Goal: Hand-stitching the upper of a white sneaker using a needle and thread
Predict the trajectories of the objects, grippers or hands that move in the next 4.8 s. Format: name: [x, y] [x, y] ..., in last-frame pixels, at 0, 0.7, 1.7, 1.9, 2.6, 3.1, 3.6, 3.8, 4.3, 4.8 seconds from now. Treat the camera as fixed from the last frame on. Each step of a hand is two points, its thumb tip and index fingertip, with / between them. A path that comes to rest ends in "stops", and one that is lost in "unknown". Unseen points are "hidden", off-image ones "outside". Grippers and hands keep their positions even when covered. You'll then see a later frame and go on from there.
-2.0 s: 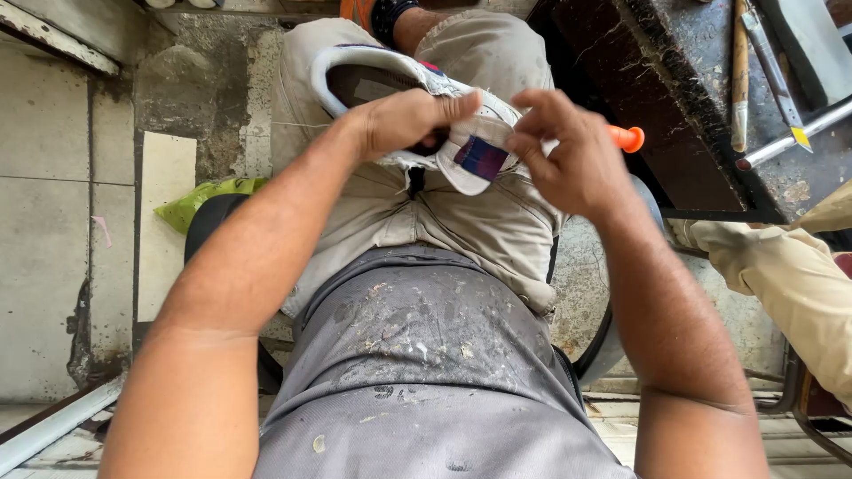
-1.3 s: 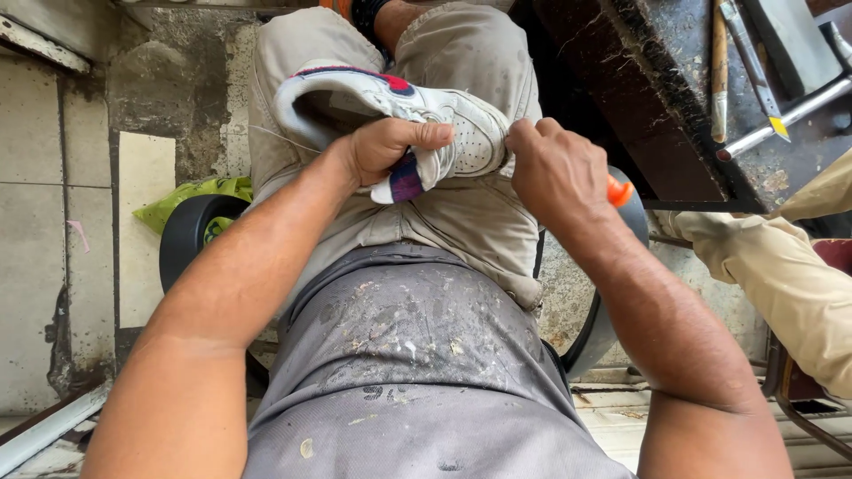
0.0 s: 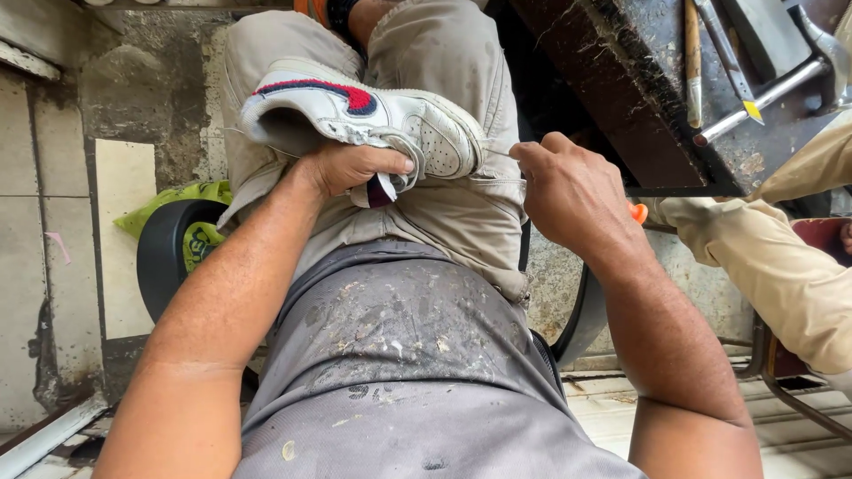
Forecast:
white sneaker with red swoosh: [366, 122] [389, 138] [392, 146] stops
orange-handled stitching awl: [636, 213] [511, 284] [528, 277] [527, 277] [505, 246] [499, 241] [501, 240] [501, 241] [499, 262] [515, 249]
white stitching thread: [499, 146] [494, 186] [492, 194] stops
left hand: [409, 168]/[418, 151] [465, 231]/[405, 175] [466, 228]/[419, 180] [468, 227]/[419, 181] [463, 223]/[419, 177] stops
right hand: [533, 166]/[519, 169] [477, 235]/[471, 200] [522, 282]/[519, 258] [521, 281]/[516, 256] [529, 270]/[513, 256] [522, 265]/[504, 244] [507, 262]/[499, 251] [515, 257]/[500, 249] [500, 282]/[499, 255] [517, 260]/[499, 238]

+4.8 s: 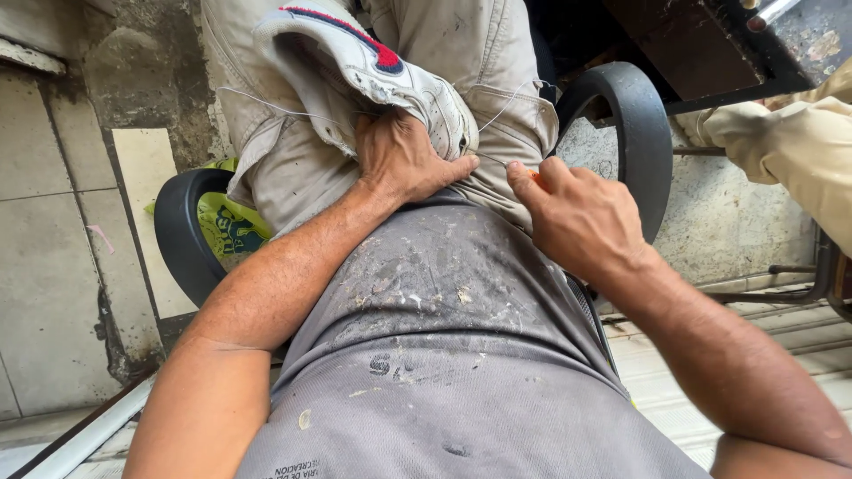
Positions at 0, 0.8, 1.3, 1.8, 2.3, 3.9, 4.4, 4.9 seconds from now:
white sneaker with red swoosh: [381, 82] [381, 87] [380, 107] [369, 109] [351, 42] [322, 21] [366, 13] [350, 21]
orange-handled stitching awl: [532, 177] [489, 153] [610, 214] [602, 198] hidden [581, 11] stops
white stitching thread: [501, 113] [501, 113] [501, 113] [501, 113] [501, 113] hidden [365, 36] outside
left hand: [471, 161]/[419, 115] [440, 166]/[419, 166] [455, 161]/[472, 148] [456, 155]/[470, 144] [433, 25]/[459, 24] unknown
right hand: [538, 192]/[516, 171] [512, 183]/[502, 164] [510, 175]/[507, 179] [495, 162]/[499, 165] [491, 18]/[516, 33] [433, 37]/[433, 26] [464, 74]/[455, 72] [459, 73]/[453, 71]

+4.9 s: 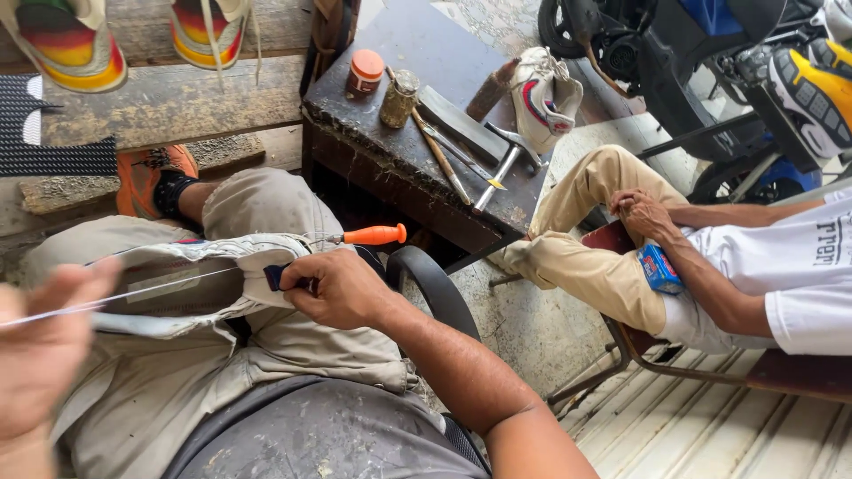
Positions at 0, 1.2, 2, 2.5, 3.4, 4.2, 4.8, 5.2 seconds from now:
white sneaker with red swoosh: [193, 279] [205, 293] [193, 286] [188, 288] [202, 293] [212, 284] [199, 287] [199, 287]
orange-handled stitching awl: [369, 236] [412, 246] [456, 215] [326, 348] [349, 361] stops
white stitching thread: [153, 286] hidden [331, 236] [339, 249] [335, 249] [357, 244] [364, 222] outside
left hand: outside [264, 286]/[282, 277] [245, 269]/[236, 261] [255, 296]/[219, 305] [226, 288]/[223, 278] [236, 275]/[227, 269] outside outside
right hand: [293, 293]/[288, 292] [320, 261]/[328, 262] [344, 240]/[396, 227] [316, 364]/[313, 328] [338, 260]/[354, 245] [438, 252]/[434, 228] [428, 200]/[435, 181] [346, 230]/[349, 197]

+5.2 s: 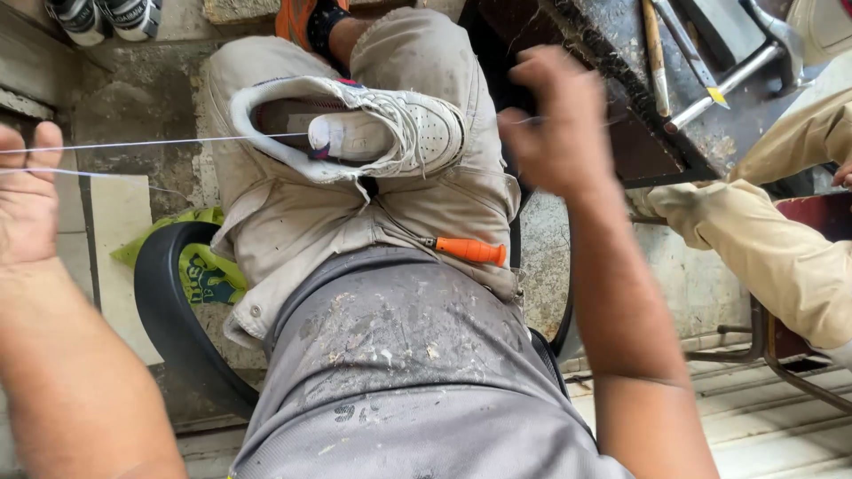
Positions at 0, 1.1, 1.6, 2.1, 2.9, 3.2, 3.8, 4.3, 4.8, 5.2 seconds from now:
white sneaker with red swoosh: [349, 128] [356, 144] [367, 135] [362, 135] [374, 115] [371, 131] [368, 133] stops
orange-handled stitching awl: [462, 249] [462, 249] [462, 249] [462, 249] [462, 249] [462, 249] [458, 248] [528, 241] [530, 235] [533, 233]
white stitching thread: [166, 141] [167, 220] hidden hidden hidden [264, 170] stops
left hand: [4, 151]/[34, 142] outside [135, 163]/[127, 136] [366, 164]/[353, 152] [425, 174]/[399, 150] [439, 205]/[415, 172] [468, 191]/[415, 166] [460, 193]/[410, 167] stops
right hand: [516, 107]/[536, 63] [436, 146]/[472, 137] [450, 149]/[490, 101] [447, 168]/[469, 127] [472, 159]/[462, 145] [460, 170]/[459, 162] [457, 264]/[460, 238] [512, 249]/[512, 222] [512, 239]/[514, 216] [517, 235]/[514, 214]

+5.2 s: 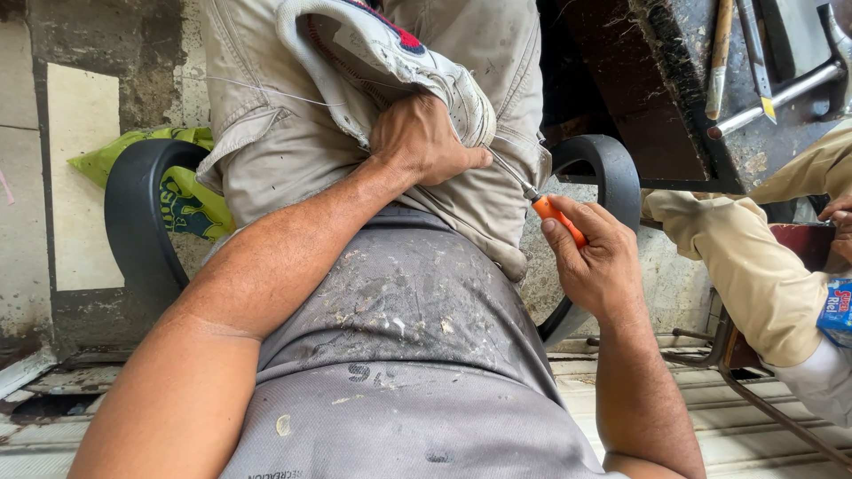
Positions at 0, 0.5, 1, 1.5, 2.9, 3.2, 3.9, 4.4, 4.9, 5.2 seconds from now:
orange-handled stitching awl: [555, 218] [559, 192] [560, 200] [554, 200] [557, 186] [555, 194] [516, 202] [527, 215] [508, 201] [504, 198]
left hand: [489, 156]/[442, 122] [496, 158]/[440, 123] [495, 158]/[440, 119] [495, 158]/[441, 121] [493, 161]/[437, 143] [496, 164]/[438, 135] [475, 157]/[436, 133] [476, 158]/[434, 142] stops
right hand: [545, 218]/[546, 196] [559, 202]/[555, 177] [563, 210]/[556, 186] [559, 208]/[550, 184] [554, 189]/[543, 171] [555, 195]/[542, 176] [538, 219]/[525, 210] [528, 220]/[516, 210] [526, 217]/[515, 208] [525, 215]/[511, 202]

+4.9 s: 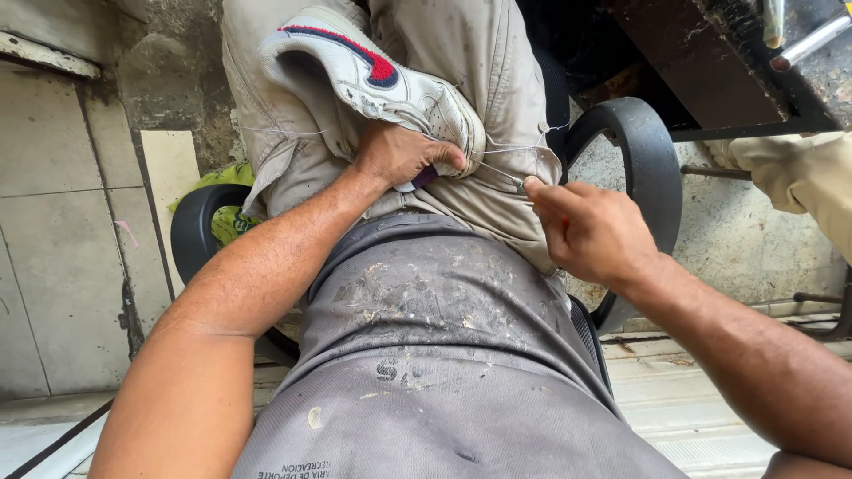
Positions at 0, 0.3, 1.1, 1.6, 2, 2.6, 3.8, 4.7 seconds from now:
orange-handled stitching awl: [528, 188] [525, 185] [542, 199] [540, 197] [517, 181] [514, 178] [525, 189] [523, 194]
left hand: [474, 153]/[432, 143] [473, 154]/[430, 145] [472, 155]/[428, 147] [471, 153]/[426, 147] [471, 153]/[426, 147] [471, 149]/[426, 146] [470, 146]/[431, 144] [462, 175]/[425, 155]

